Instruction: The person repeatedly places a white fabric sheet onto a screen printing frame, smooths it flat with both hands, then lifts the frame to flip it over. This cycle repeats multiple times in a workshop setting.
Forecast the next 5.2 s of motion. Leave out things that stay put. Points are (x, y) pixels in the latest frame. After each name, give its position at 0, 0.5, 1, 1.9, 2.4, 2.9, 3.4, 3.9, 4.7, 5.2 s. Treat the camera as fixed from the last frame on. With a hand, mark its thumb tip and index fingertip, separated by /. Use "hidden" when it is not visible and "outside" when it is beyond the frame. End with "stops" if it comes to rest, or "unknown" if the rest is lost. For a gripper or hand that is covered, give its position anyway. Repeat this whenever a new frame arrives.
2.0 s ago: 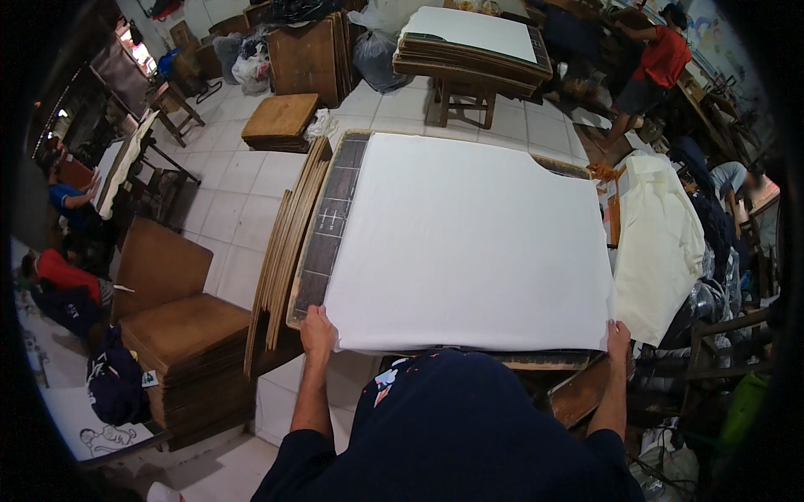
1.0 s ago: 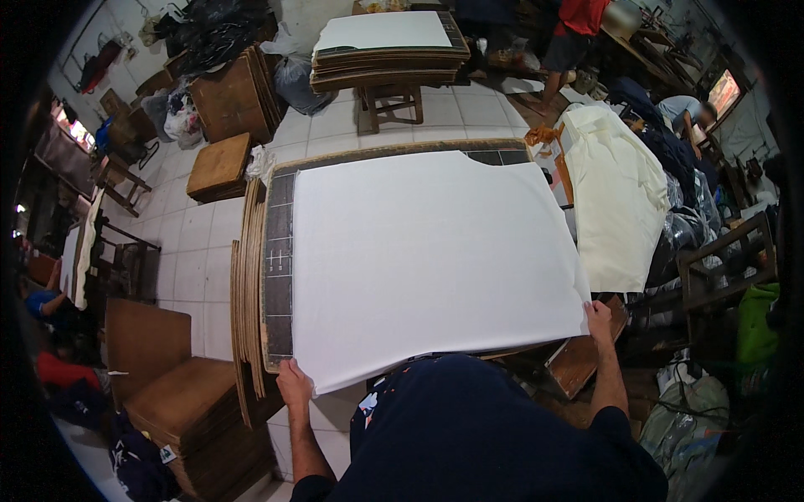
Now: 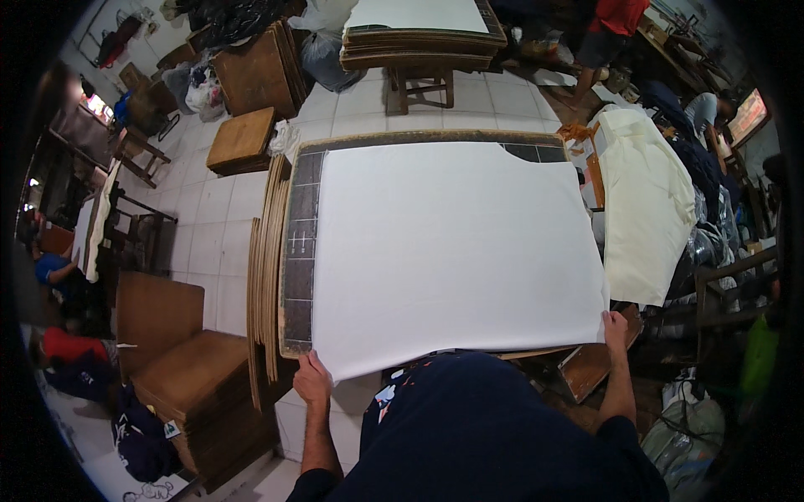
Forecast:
white fabric sheet: (457, 248) (450, 248) (447, 240) (427, 231) (442, 233) (448, 235) (448, 235) (449, 237) (440, 228) (440, 228)
left hand: (313, 352)/(311, 361) (308, 346)/(305, 353) (380, 202)/(372, 180) (340, 219)/(316, 203) (323, 217)/(315, 223) (324, 197)/(315, 202) (318, 192)/(308, 197) (325, 158)/(316, 157) (359, 180)/(349, 165) (347, 185)/(330, 164)
right hand: (604, 311)/(605, 316) (606, 317)/(605, 324) (441, 278)/(436, 248) (395, 207)/(395, 176) (467, 262)/(473, 233) (482, 290)/(490, 261) (483, 291)/(490, 263) (483, 293)/(490, 264) (369, 187)/(360, 172) (353, 169)/(350, 148)

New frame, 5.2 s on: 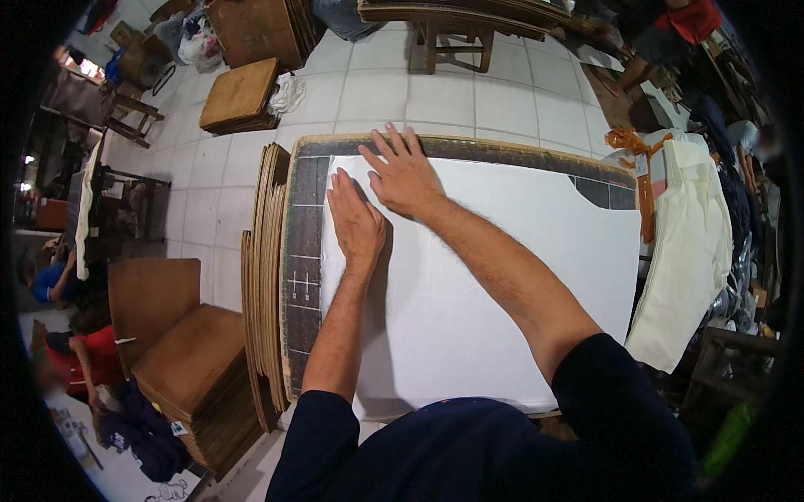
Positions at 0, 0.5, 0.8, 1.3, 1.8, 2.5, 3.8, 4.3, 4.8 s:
white fabric sheet: (480, 276) (477, 278) (478, 283) (481, 278) (474, 287) (482, 309) (486, 317) stops
left hand: (363, 199)/(340, 172) (372, 189)/(355, 166) (378, 188)/(355, 165) (409, 262)/(393, 232) (288, 327)/(281, 328) (318, 350)/(306, 352) (334, 372)/(329, 371) (333, 381)/(332, 381) (328, 378)/(328, 380)
right hand: (373, 181)/(369, 150) (417, 229)/(399, 203) (476, 208)/(465, 171) (537, 256)/(541, 219) (534, 359)/(552, 332) (518, 408)/(535, 387) (574, 373)/(569, 376) (535, 394)/(542, 403) (545, 386)/(545, 386)

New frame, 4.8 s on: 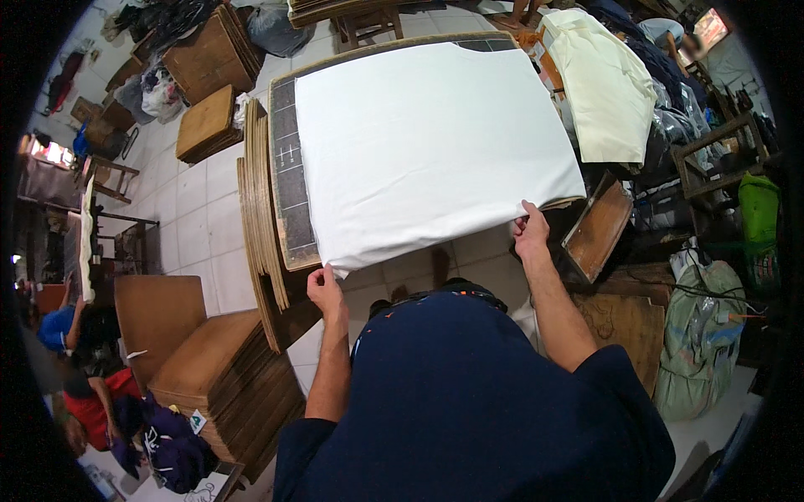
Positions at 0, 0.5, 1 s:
right hand: (524, 201)/(526, 205) (524, 208)/(523, 212) (525, 218)/(525, 223)

